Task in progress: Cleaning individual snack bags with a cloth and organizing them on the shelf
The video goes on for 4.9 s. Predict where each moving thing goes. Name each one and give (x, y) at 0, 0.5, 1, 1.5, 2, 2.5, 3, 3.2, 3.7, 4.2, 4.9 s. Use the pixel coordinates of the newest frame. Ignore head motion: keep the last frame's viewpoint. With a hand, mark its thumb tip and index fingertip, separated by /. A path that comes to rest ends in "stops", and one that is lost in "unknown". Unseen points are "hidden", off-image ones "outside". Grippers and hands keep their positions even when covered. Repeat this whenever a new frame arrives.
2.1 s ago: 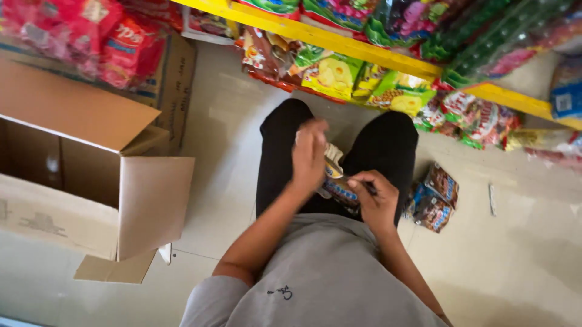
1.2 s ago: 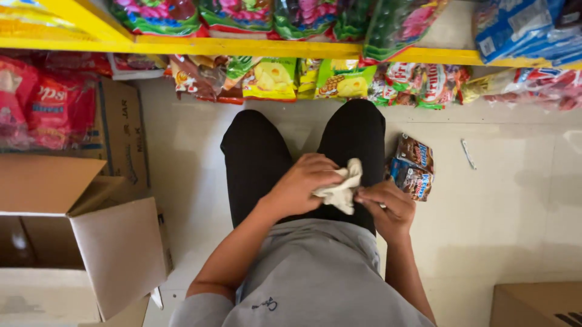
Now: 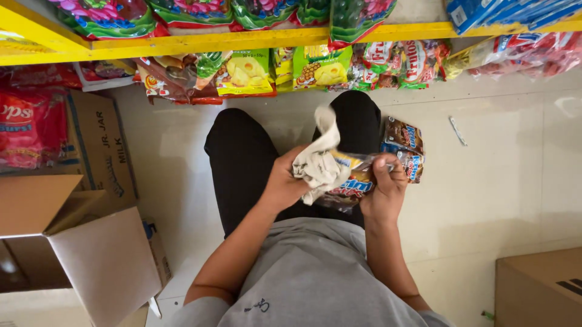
off-white cloth: (318, 165) (288, 149) (260, 144) (306, 147) (300, 133) (313, 148) (305, 154) (297, 153) (306, 155) (304, 155) (289, 155)
brown Krim Stix snack bag: (351, 180) (324, 177) (336, 171) (318, 172) (323, 168) (338, 141) (340, 137) stops
left hand: (327, 179)/(319, 151) (299, 155)/(288, 139) (264, 145)/(257, 138) (311, 147)/(307, 138) (300, 134)/(298, 130) (311, 166)/(308, 148) (328, 165)/(302, 145) (308, 168)/(292, 147) (325, 169)/(312, 149) (321, 163)/(312, 152) (298, 145)/(294, 140)
right hand: (384, 160)/(380, 164) (321, 181)/(334, 150) (342, 171)/(343, 150) (318, 175)/(325, 152) (323, 165)/(330, 146) (346, 140)/(350, 130) (347, 138)/(346, 132) (349, 138)/(345, 132) (339, 149)/(343, 134) (339, 159)/(339, 138) (338, 160)/(334, 141)

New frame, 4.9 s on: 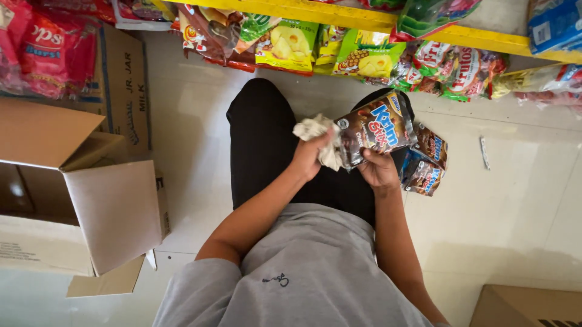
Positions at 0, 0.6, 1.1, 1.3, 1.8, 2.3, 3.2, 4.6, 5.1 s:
off-white cloth: (319, 137) (316, 129) (313, 127) (313, 122) (308, 124) (317, 123) (324, 111) (287, 111) (287, 114)
brown Krim Stix snack bag: (375, 129) (382, 130) (383, 130) (386, 129) (387, 132) (372, 141) (370, 144) outside outside
left hand: (333, 129)/(326, 123) (318, 127)/(318, 118) (337, 146)/(326, 121) (324, 133)/(316, 114) (310, 137)/(305, 120) (326, 138)/(313, 113) (327, 106)/(315, 97) (277, 99)/(276, 91) (277, 96)/(272, 93)
right hand: (366, 154)/(367, 133) (370, 151)/(369, 132) (367, 154)/(367, 132) (368, 152)/(367, 132) (380, 144)/(369, 133) (365, 148)/(361, 138) (364, 154)/(366, 136) outside unknown

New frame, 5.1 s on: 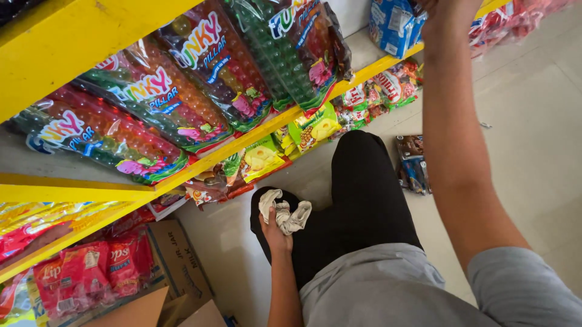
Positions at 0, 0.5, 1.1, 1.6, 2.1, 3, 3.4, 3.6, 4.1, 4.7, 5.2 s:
off-white cloth: (285, 213) (285, 212) (271, 200) (295, 186) (301, 182) (336, 201) (333, 199) (358, 212) (305, 207) (336, 212) (363, 243)
brown Krim Stix snack bag: (426, 9) (440, 17) (332, 171) (331, 209) (324, 216) (336, 191) (320, 199) (326, 198) (327, 208) (325, 199) (344, 186)
left hand: (269, 206)/(266, 205) (270, 205)/(266, 204) (280, 207)/(261, 197) (321, 196)/(313, 180) (311, 188)/(299, 172) (366, 222)/(351, 212) (349, 217)/(351, 207) (363, 231)/(367, 223) (330, 228)/(327, 197) (330, 208)/(318, 198) (355, 242)/(349, 237)

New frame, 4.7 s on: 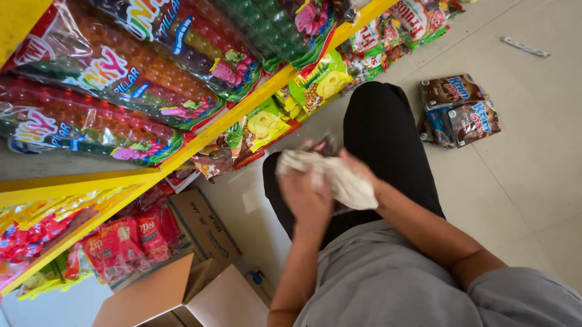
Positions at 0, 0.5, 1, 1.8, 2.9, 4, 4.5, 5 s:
off-white cloth: (333, 178) (362, 209) (349, 189) (303, 193) (312, 209) (305, 214) (325, 214) (355, 181)
brown Krim Stix snack bag: (327, 162) (341, 148) (328, 161) (355, 176) (333, 196) (328, 204) (347, 199) (372, 168)
left hand: (326, 174)/(312, 164) (353, 209)/(347, 203) (349, 188)/(352, 173) (310, 181)/(285, 157) (314, 214)/(313, 194) (312, 216)/(310, 203) (337, 210)/(331, 198) (377, 184)/(359, 157)
right hand: (340, 149)/(323, 164) (362, 117)/(338, 122) (343, 130)/(319, 148) (377, 169)/(363, 161) (333, 193)/(334, 190) (337, 194)/(337, 190) (352, 187)/(348, 185) (374, 160)/(370, 160)

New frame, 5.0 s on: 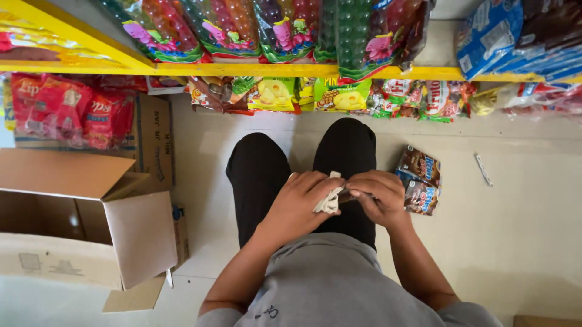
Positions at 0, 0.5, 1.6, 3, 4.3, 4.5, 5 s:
off-white cloth: (329, 197) (345, 176) (285, 169) (305, 182) (324, 169) (311, 155) (293, 154)
brown Krim Stix snack bag: (346, 194) (370, 181) (321, 176) (334, 176) (343, 195) (337, 191) (320, 177)
left hand: (344, 210)/(344, 181) (367, 208)/(362, 155) (266, 128)/(275, 141) (322, 192)/(308, 145) (338, 152)/(335, 139) (310, 115)/(316, 119) (295, 131)/(293, 118)
right hand: (353, 189)/(348, 187) (391, 171)/(382, 170) (336, 170)/(333, 170) (367, 161)/(357, 163) (341, 177)/(345, 164) (339, 176)/(342, 162) (314, 167)/(319, 150)

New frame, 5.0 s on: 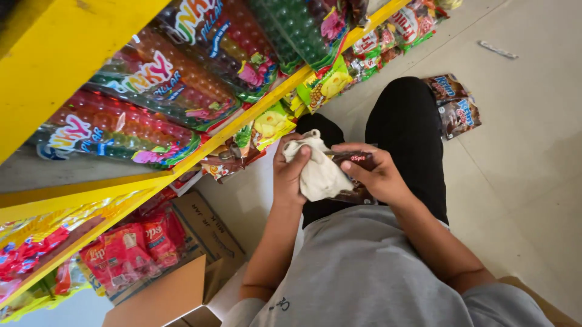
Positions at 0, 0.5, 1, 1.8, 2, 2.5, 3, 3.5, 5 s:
off-white cloth: (318, 168) (309, 168) (339, 179) (365, 108) (375, 135) (361, 137) (384, 143) (382, 127) (370, 127)
brown Krim Stix snack bag: (354, 174) (347, 175) (382, 159) (393, 159) (403, 167) (409, 127) (408, 120) (409, 127) (403, 137)
left hand: (308, 149)/(300, 138) (301, 149)/(292, 140) (354, 180)/(349, 153) (371, 116)/(377, 104) (408, 148)/(419, 134) (373, 129)/(366, 102) (405, 156)/(406, 150) (383, 137)/(391, 134) (380, 128)/(370, 107)
right hand: (343, 169)/(338, 152) (339, 167)/(334, 152) (405, 141)/(400, 129) (408, 156)/(419, 153) (406, 157)/(417, 154) (433, 154)/(440, 165) (404, 159)/(406, 168) (398, 166)/(402, 174) (401, 151)/(433, 135)

